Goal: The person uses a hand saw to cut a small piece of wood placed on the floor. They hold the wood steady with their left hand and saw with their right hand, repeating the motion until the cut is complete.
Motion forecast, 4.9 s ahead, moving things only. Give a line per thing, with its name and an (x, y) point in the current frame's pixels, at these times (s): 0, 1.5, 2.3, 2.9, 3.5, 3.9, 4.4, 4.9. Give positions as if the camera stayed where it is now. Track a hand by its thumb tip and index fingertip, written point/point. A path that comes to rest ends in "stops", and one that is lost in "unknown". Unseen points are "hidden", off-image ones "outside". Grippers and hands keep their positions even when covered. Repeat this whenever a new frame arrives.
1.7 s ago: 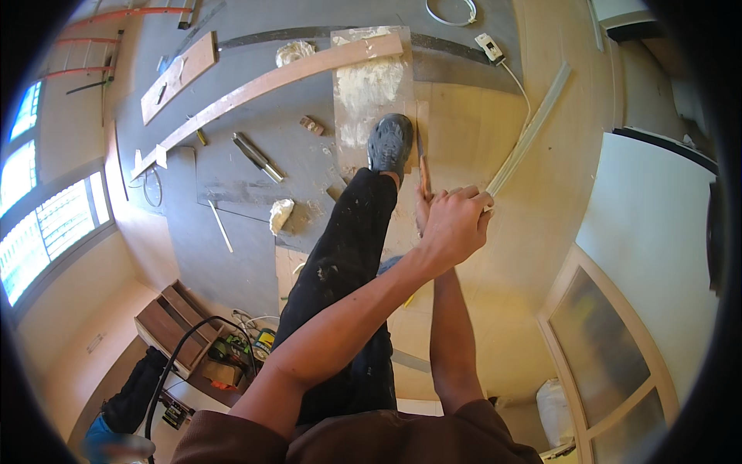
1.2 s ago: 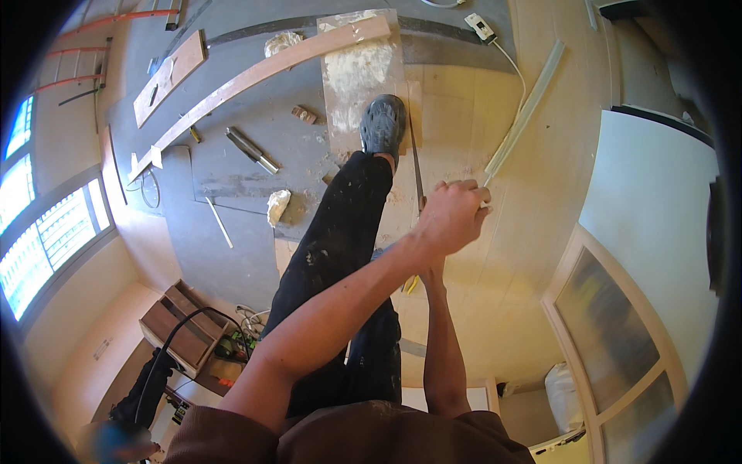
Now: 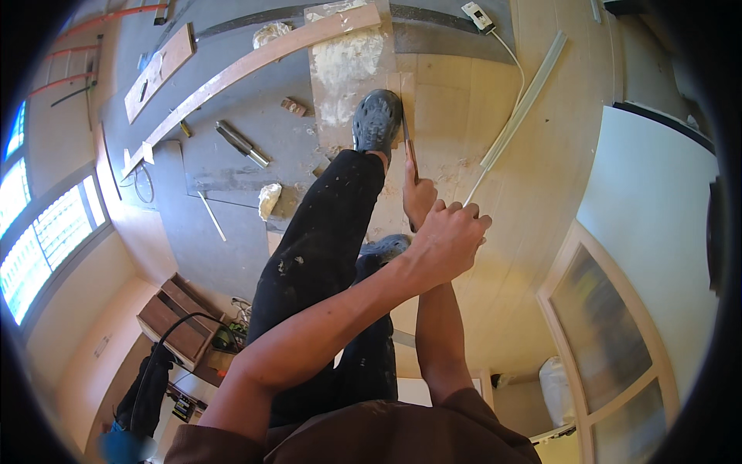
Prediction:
hand saw with wooden handle: (409, 148) (397, 139) (405, 135) (400, 131) (402, 131) (404, 156) (410, 144) (402, 133)
left hand: (478, 241)/(481, 228) (435, 198)/(438, 182) (434, 218)/(437, 204) (418, 212)/(417, 201) (440, 217)/(442, 205) (442, 200)/(444, 186) (421, 188)/(421, 185) (395, 192)/(392, 174)
right hand: (415, 174)/(411, 179) (398, 157)/(396, 185) (403, 176)/(400, 202) (406, 169)/(404, 194) (404, 169)/(401, 196) (405, 181)/(400, 206) (418, 195)/(410, 218) (400, 156)/(399, 183)

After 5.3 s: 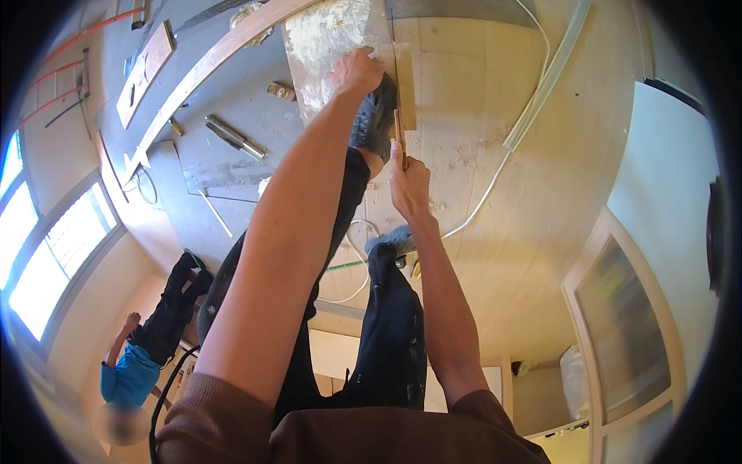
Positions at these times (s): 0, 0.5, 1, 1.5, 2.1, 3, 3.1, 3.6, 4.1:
hand saw with wooden handle: (398, 116) (408, 115) (407, 115) (414, 162) (419, 168) (415, 137) (423, 183) (413, 109) (419, 147)
left hand: (380, 60)/(373, 52) (395, 55)/(373, 57) (390, 52)/(372, 50) (395, 50)/(377, 49) (399, 53)/(382, 52) (397, 43)/(380, 43) (397, 44)/(379, 43) (394, 45)/(377, 44) (387, 42)/(373, 40)
right hand: (393, 144)/(393, 175) (406, 143)/(409, 178) (407, 145)/(407, 183) (412, 201)/(409, 233) (418, 203)/(416, 240) (413, 179)/(408, 211) (419, 197)/(413, 226) (410, 146)/(409, 181) (411, 173)/(409, 206)

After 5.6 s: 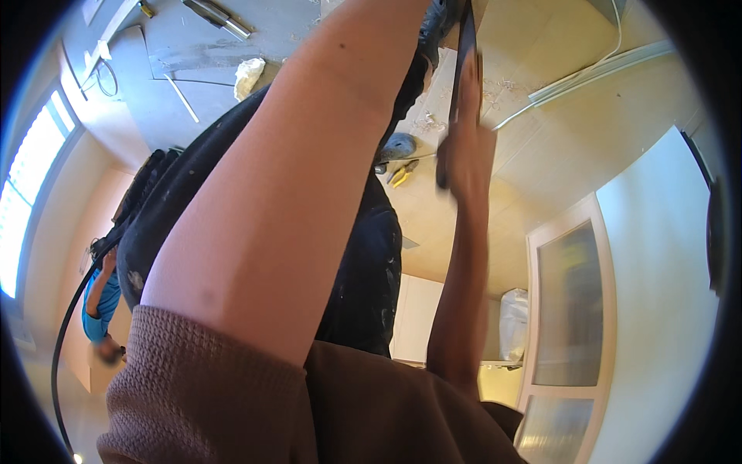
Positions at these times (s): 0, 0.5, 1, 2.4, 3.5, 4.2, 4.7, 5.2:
hand saw with wooden handle: (468, 67) (470, 121) (466, 49) (467, 50) (456, 71) (456, 75) (456, 68) (461, 85)
right hand: (467, 94)/(445, 145) (473, 138)/(451, 188) (470, 77)/(453, 134) (466, 79)/(450, 128) (449, 108)/(432, 145) (456, 106)/(439, 132) (455, 114)/(437, 145) (464, 117)/(447, 150)

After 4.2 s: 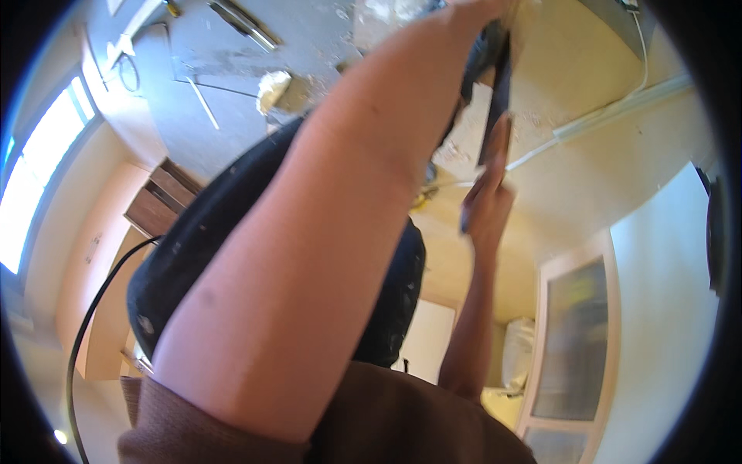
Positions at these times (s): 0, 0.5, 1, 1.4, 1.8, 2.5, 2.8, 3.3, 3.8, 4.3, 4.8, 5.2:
hand saw with wooden handle: (499, 116) (498, 108) (503, 127) (489, 162) (485, 185) (498, 278) (487, 266) (483, 272) (530, 197) (562, 53) (551, 52) (546, 41)
small rectangular piece of wood: (514, 38) (514, 38) (514, 38) (514, 38) (514, 38) (516, 69) (522, 68) (548, 109) (555, 53) (529, 39) (513, 21) (538, 32)
left hand: outside (522, 2)/outside (524, 1)/outside outside outside (506, 6)/outside (510, 6)/outside (491, 68)/(475, 42) (510, 50)/(493, 24) (495, 56)/(470, 30) (490, 59)/(473, 39) (489, 55)/(501, 17)
right hand: (496, 150)/(474, 174) (493, 158)/(469, 187) (502, 163)/(480, 195) (476, 214)/(458, 238) (463, 244)/(449, 252) (472, 329)/(466, 334) (464, 304)/(457, 311) (457, 305)/(447, 310) (483, 224)/(480, 232) (518, 87)/(518, 94) (496, 78)/(506, 83) (490, 75)/(498, 82)

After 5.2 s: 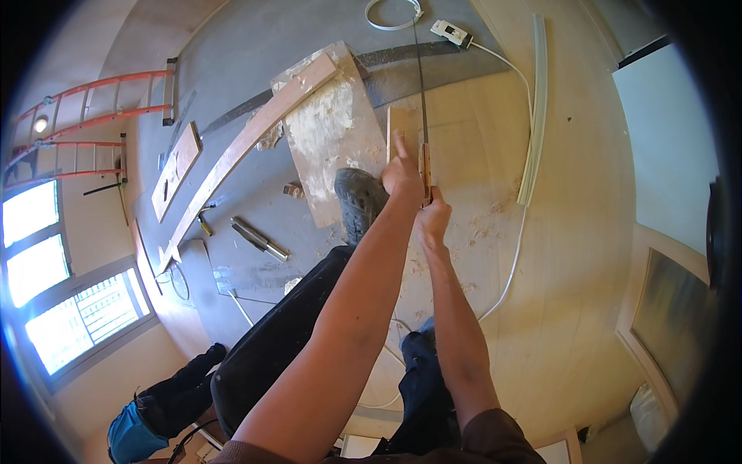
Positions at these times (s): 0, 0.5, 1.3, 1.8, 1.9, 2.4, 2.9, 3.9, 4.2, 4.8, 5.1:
hand saw with wooden handle: (424, 133) (429, 146) (437, 147) (449, 138) (444, 127) (428, 124) (428, 119) (429, 122) (428, 125) (425, 121) (402, 119)
small rectangular piece of wood: (401, 132) (385, 141) (393, 156) (390, 156) (389, 150) (383, 149) stops
left hand: (408, 180)/(397, 146) (401, 186)/(392, 162) (390, 148)/(373, 139) (389, 160)/(376, 138) (388, 153)/(378, 124) (380, 143)/(378, 124) (382, 140)/(380, 122) (380, 142)/(374, 127) (381, 142)/(373, 131) (381, 137)/(373, 138) (382, 134)/(376, 145)
right hand: (411, 193)/(422, 193) (415, 196)/(424, 198) (419, 201)/(428, 211) (420, 183)/(431, 190) (418, 175)/(430, 182) (417, 175)/(429, 179) (418, 172)/(429, 176) (418, 174)/(429, 178) (419, 175)/(429, 178) (418, 170)/(428, 185) (415, 156)/(411, 184)

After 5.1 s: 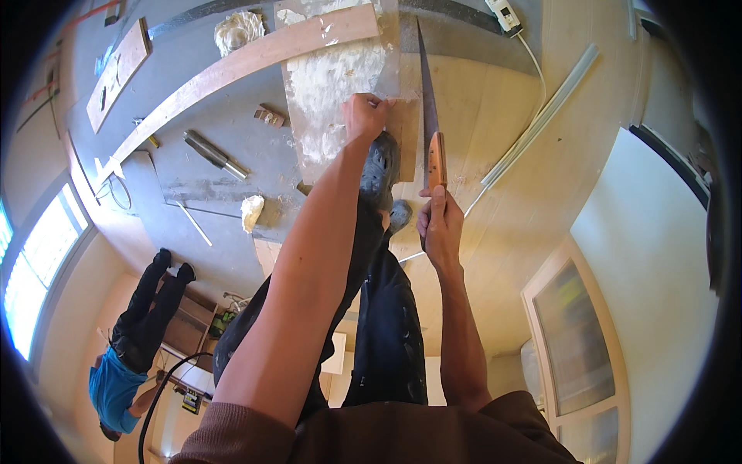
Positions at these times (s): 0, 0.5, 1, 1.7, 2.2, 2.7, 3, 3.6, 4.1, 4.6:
hand saw with wooden handle: (434, 133) (412, 143) (414, 149) (407, 154) (409, 173) (416, 168) (411, 132) (416, 130) (404, 169) (407, 145)
small white marker: (373, 103) (377, 99) (381, 90) hidden hidden hidden hidden hidden hidden hidden
left hand: (391, 102)/(379, 108) (392, 101)/(380, 98) (391, 101)/(388, 94) (394, 94)/(387, 92) (402, 94)/(393, 90) (399, 87)/(391, 88) (400, 87)/(391, 87) (403, 89)/(393, 89) (396, 88)/(390, 89) (398, 85)/(391, 83)
right hand: (437, 188)/(420, 199) (413, 196)/(406, 215) (417, 191)/(406, 226) (411, 198)/(403, 232) (404, 230)/(397, 253) (418, 219)/(405, 249) (420, 173)/(409, 213) (421, 174)/(413, 205) (417, 190)/(412, 226) (421, 175)/(419, 218)

